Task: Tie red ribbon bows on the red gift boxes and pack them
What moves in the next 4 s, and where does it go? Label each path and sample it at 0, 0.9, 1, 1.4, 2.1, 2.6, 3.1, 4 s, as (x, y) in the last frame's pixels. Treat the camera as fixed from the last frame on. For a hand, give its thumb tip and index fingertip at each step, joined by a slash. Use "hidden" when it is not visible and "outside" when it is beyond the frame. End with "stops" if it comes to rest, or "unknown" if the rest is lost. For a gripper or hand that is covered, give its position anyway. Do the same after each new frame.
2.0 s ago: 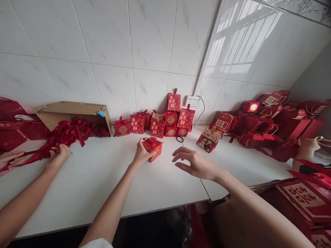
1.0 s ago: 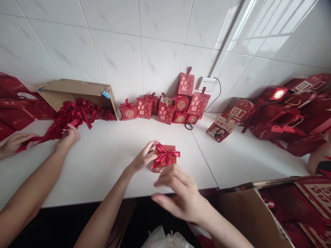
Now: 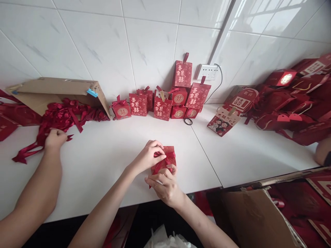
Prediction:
orange-red patterned gift box with ribbon bow: (165, 161) (164, 161) (164, 161) (163, 161) (163, 161) (168, 156) (227, 170) hidden
left hand: (165, 155)/(164, 158) (164, 154)/(163, 154) (162, 152)/(162, 149) (154, 151)/(150, 158) (152, 151)/(149, 160) (163, 161)/(163, 164) (194, 178)/(197, 183) (298, 240)/(309, 239)
right hand: (153, 183)/(145, 181) (178, 161)/(183, 172) (180, 151)/(184, 161) (170, 148)/(178, 158) (181, 147)/(183, 158) (169, 171)/(179, 142) (234, 193)/(253, 166) unknown

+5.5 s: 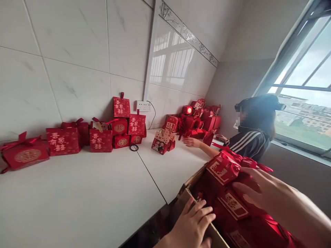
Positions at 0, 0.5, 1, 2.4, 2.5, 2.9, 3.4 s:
gift box with white-gowned bride and groom print: (162, 142) (157, 146) (96, 196) (71, 244) stops
left hand: (213, 244)/(216, 217) (136, 221)/(145, 203) (82, 204)/(82, 207) (62, 217)/(75, 203) (61, 219)/(74, 203) (61, 221)/(74, 202) (60, 219)/(70, 198)
right hand: (233, 178)/(231, 171) (159, 142)/(157, 143) (92, 190)/(84, 189) (79, 219)/(70, 222) (78, 219)/(74, 217) (72, 218)/(80, 220) (72, 215)/(80, 217)

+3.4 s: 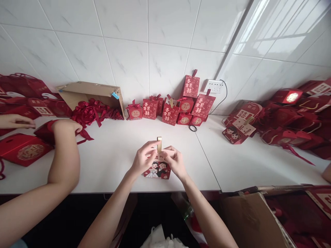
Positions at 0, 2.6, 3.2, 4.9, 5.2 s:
gift box with white-gowned bride and groom print: (157, 166) hidden outside hidden hidden
gift box with red-robed cartoon couple print: (238, 132) (238, 132) (238, 132) (230, 130) (194, 143)
left hand: (157, 150)/(161, 142) outside (272, 230)/(285, 226) (214, 181)/(218, 179) (185, 149)/(183, 138)

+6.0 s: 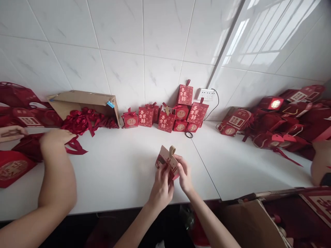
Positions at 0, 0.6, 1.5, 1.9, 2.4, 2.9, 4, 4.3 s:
gift box with red-robed cartoon couple print: (167, 164) (170, 168) (179, 194) (181, 197) (194, 166) (196, 153) (265, 193) (288, 209)
left hand: (171, 180)/(172, 167) (170, 157)/(174, 157) (174, 157)/(180, 155) (171, 159)/(182, 155) (179, 184)/(171, 153) (202, 182)/(186, 149) (255, 178)/(258, 173) (293, 216)/(285, 181)
right hand: (176, 159)/(171, 157) (175, 157)/(176, 161) (181, 158)/(182, 160) (187, 157)/(185, 160) (227, 151)/(223, 151) (223, 175)/(231, 156) outside/(284, 205) outside/(311, 223)

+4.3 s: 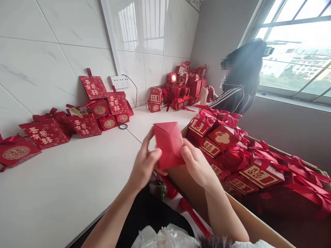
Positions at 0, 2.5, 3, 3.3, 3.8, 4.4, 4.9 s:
red hexagonal gift box with gold emblem and ribbon: (17, 152) (5, 154) outside outside (98, 163) (98, 164) (95, 166)
left hand: (161, 149)/(159, 130) (17, 154)/outside (24, 150)/outside (14, 173)/outside (77, 167)/(77, 158) (81, 161)/(82, 154) (78, 157)/(75, 151)

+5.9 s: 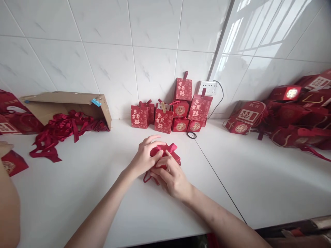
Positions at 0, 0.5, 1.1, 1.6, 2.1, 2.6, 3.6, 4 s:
red hexagonal gift box with gold emblem and ribbon: (165, 161) (164, 164) (165, 167) (165, 167) (166, 163) (165, 163) (161, 169) (169, 188)
left hand: (162, 150)/(165, 147) (161, 153)/(162, 155) (162, 154)/(162, 153) (154, 149)/(154, 155) (151, 152)/(151, 157) (161, 146)/(159, 143) (158, 90)/(153, 104) (127, 133)/(121, 145)
right hand: (155, 171)/(152, 173) (152, 186)/(152, 188) (168, 148)/(167, 149) (170, 146)/(175, 155) (177, 148)/(177, 151) (172, 155)/(179, 157) (177, 94)/(163, 105) (215, 124)/(218, 140)

